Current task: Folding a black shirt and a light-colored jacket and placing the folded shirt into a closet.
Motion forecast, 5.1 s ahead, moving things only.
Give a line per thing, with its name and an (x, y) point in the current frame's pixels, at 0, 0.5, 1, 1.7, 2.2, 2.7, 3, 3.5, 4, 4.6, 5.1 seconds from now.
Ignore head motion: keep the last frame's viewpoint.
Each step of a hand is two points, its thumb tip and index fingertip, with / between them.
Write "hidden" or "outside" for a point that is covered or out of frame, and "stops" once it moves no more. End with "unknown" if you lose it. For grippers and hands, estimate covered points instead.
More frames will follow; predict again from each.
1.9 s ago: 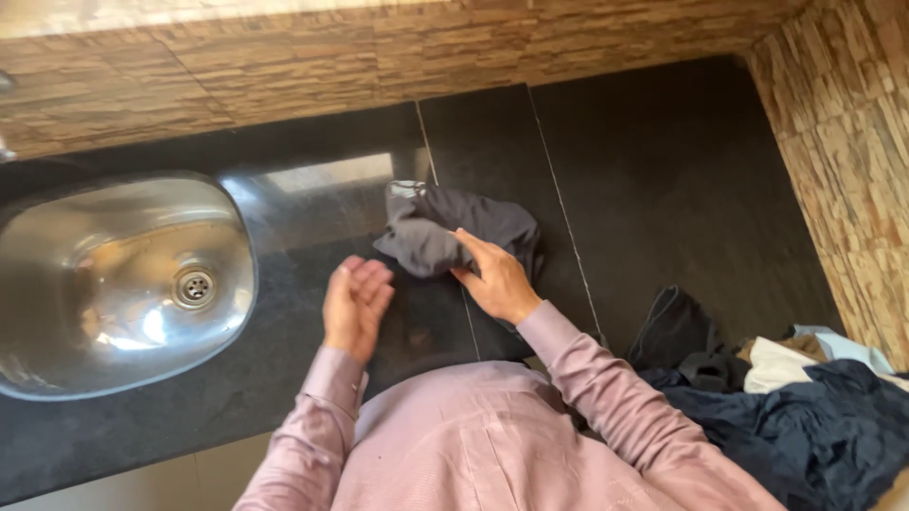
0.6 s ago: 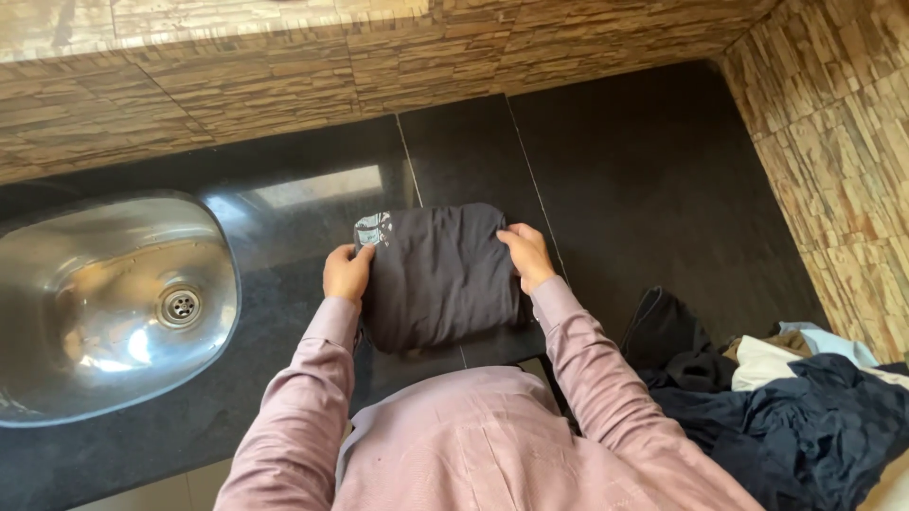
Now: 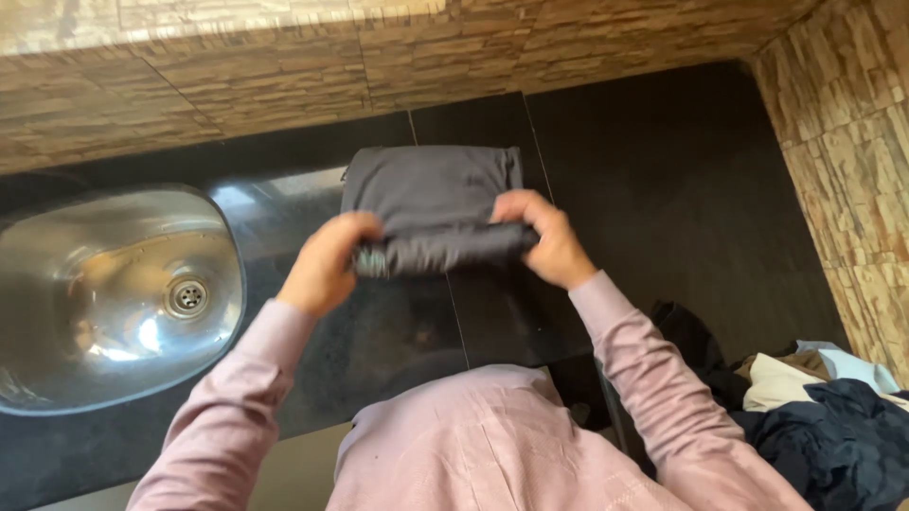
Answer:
dark gray shirt: (438, 220) (432, 241) (429, 246) (431, 249) (432, 245) (453, 210) (394, 252) (401, 287) (366, 334) outside outside
left hand: (345, 265)/(375, 230) (369, 260)/(347, 251) (351, 195)/(336, 186) (356, 183)/(351, 192) (373, 238)/(339, 220) (370, 225)/(406, 215) (338, 265)/(382, 261) (356, 295)/(366, 278) (318, 376)/(314, 349) outside outside
right hand: (516, 245)/(500, 218) (508, 252)/(520, 252) (507, 196)/(513, 200) (500, 191)/(509, 200) (474, 243)/(516, 224) (477, 214)/(492, 192) (395, 282)/(397, 265) (446, 236)/(440, 244) (416, 304)/(394, 283) (209, 476)/(162, 426) outside

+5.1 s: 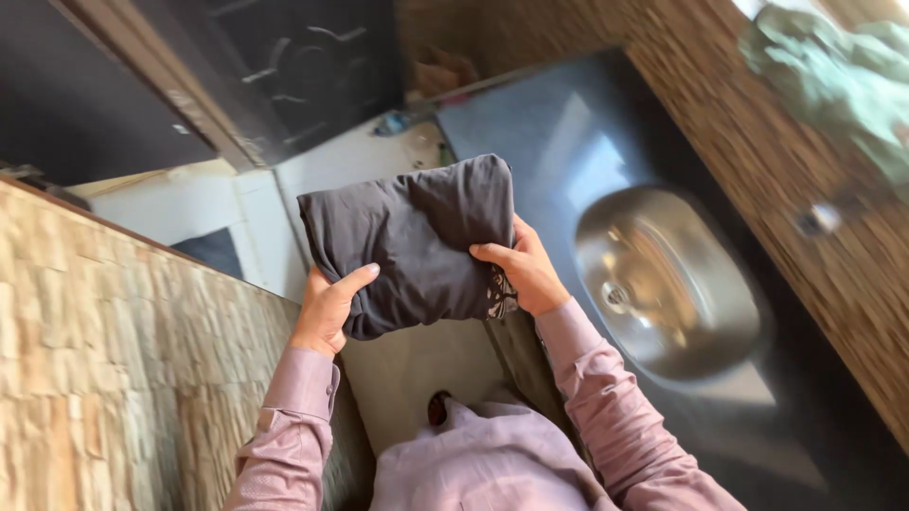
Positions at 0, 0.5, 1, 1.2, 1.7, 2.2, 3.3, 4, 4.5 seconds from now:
dark gray shirt: (412, 247) (185, 106) outside outside outside outside outside outside outside
left hand: (373, 269)/(364, 237) (151, 139)/(140, 124) outside outside outside outside outside outside outside
right hand: (475, 249)/(472, 211) (243, 85)/(231, 48) outside outside outside outside outside outside outside

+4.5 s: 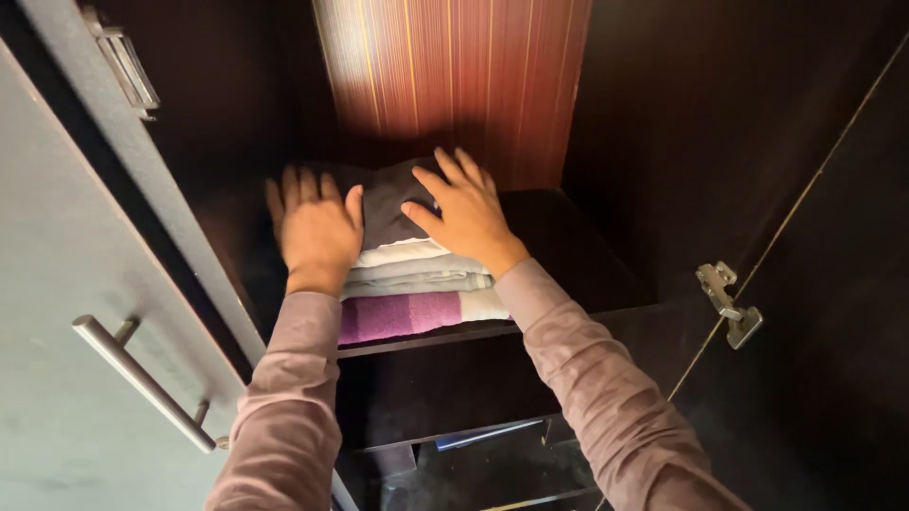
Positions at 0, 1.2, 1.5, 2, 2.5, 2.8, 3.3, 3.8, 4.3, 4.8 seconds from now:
left hand: (356, 187)/(322, 174) (360, 239)/(344, 186) (360, 240)/(343, 182) (404, 355)/(398, 288) outside outside outside unknown
right hand: (406, 210)/(417, 167) (415, 242)/(409, 177) (433, 237)/(426, 178) (457, 348)/(473, 272) outside/(457, 491) outside outside unknown

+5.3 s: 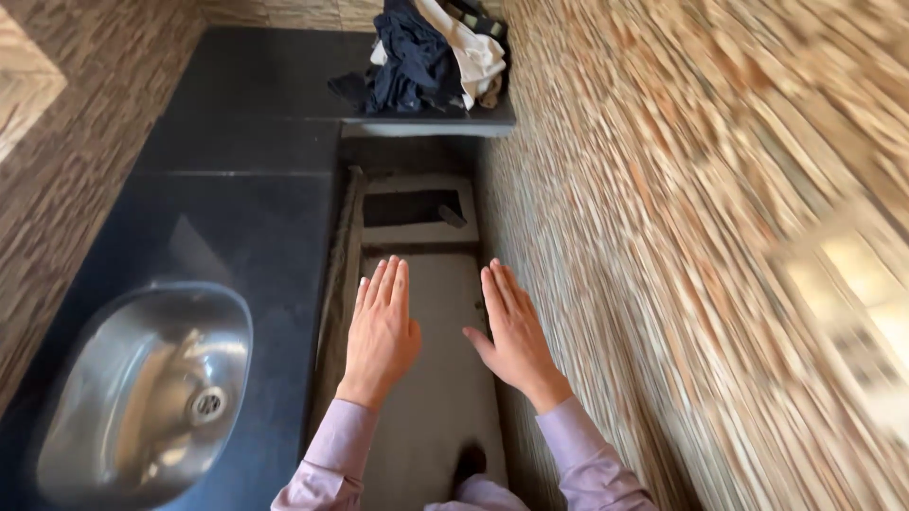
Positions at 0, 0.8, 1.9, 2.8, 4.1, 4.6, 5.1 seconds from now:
cream-colored garment: (469, 51) (469, 51) (484, 83) (424, 40) (336, 51) (336, 66) (242, 132)
left hand: (400, 318)/(397, 261) (390, 96)/(383, 62) (398, 21)/(402, 15) (386, 7)/(367, 1) outside (316, 7)/(322, 12) (269, 37)/(273, 40)
right hand: (467, 330)/(489, 269) (417, 100)/(422, 59) (428, 5)/outside outside outside outside (331, 66)/(316, 52)

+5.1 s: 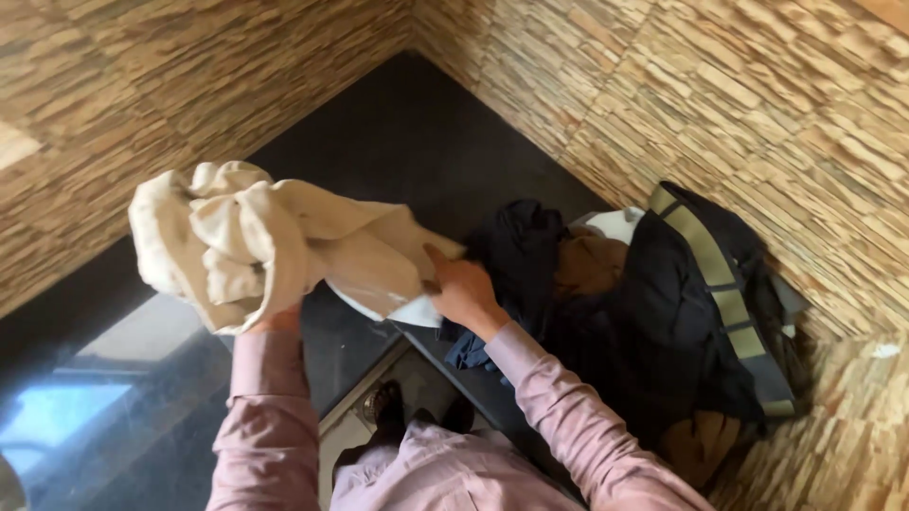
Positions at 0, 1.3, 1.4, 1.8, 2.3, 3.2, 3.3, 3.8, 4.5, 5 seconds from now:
cream-colored garment: (291, 244) (187, 290) (190, 291) (196, 298) (223, 313) (229, 307) (243, 317) (222, 327) (202, 335) (186, 343)
left hand: (317, 238)/(341, 228) (158, 304)/(86, 275) (153, 323)/(122, 293) (181, 325)/(156, 267) (234, 326)/(214, 305) (174, 328)/(154, 302) (170, 327)/(140, 302) (111, 316)/(63, 298) (284, 244)/(301, 210) (205, 196)/(202, 194)
right hand: (421, 286)/(428, 241) (286, 286)/(288, 259) (249, 290)/(223, 246) (250, 262)/(233, 258) (248, 279)/(213, 228) (263, 260)/(238, 207) (300, 277)/(293, 251) (288, 278)/(286, 243) (329, 241)/(317, 237) (304, 287)/(309, 260)

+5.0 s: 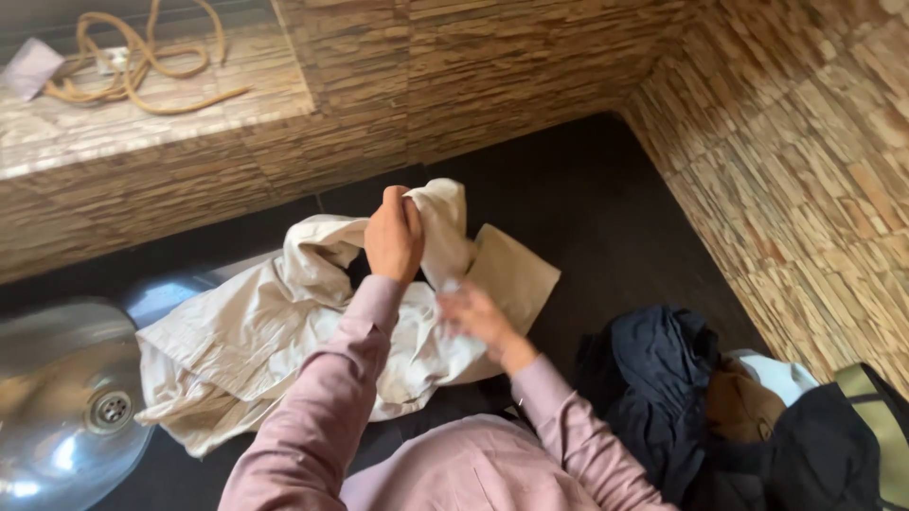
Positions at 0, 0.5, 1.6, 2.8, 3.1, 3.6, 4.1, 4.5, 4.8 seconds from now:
cream-colored garment: (334, 324) (327, 334) (340, 334) (337, 329) (332, 327) (335, 322) (375, 286) (400, 268) (402, 269)
left hand: (414, 198)/(409, 194) (404, 238)/(401, 221) (471, 248)/(462, 204) (448, 205)/(451, 196) (461, 189)/(459, 175) (437, 280)/(420, 243) (485, 274)/(493, 251) (534, 241)/(530, 216) (540, 255)/(539, 220)
right hand: (449, 310)/(453, 279) (444, 327)/(448, 318) (482, 252)/(478, 235) (537, 245)/(539, 229) (541, 224)/(553, 213) (510, 249)/(520, 225) (524, 240)/(542, 216) (540, 306)/(536, 301) (549, 290)/(545, 291)

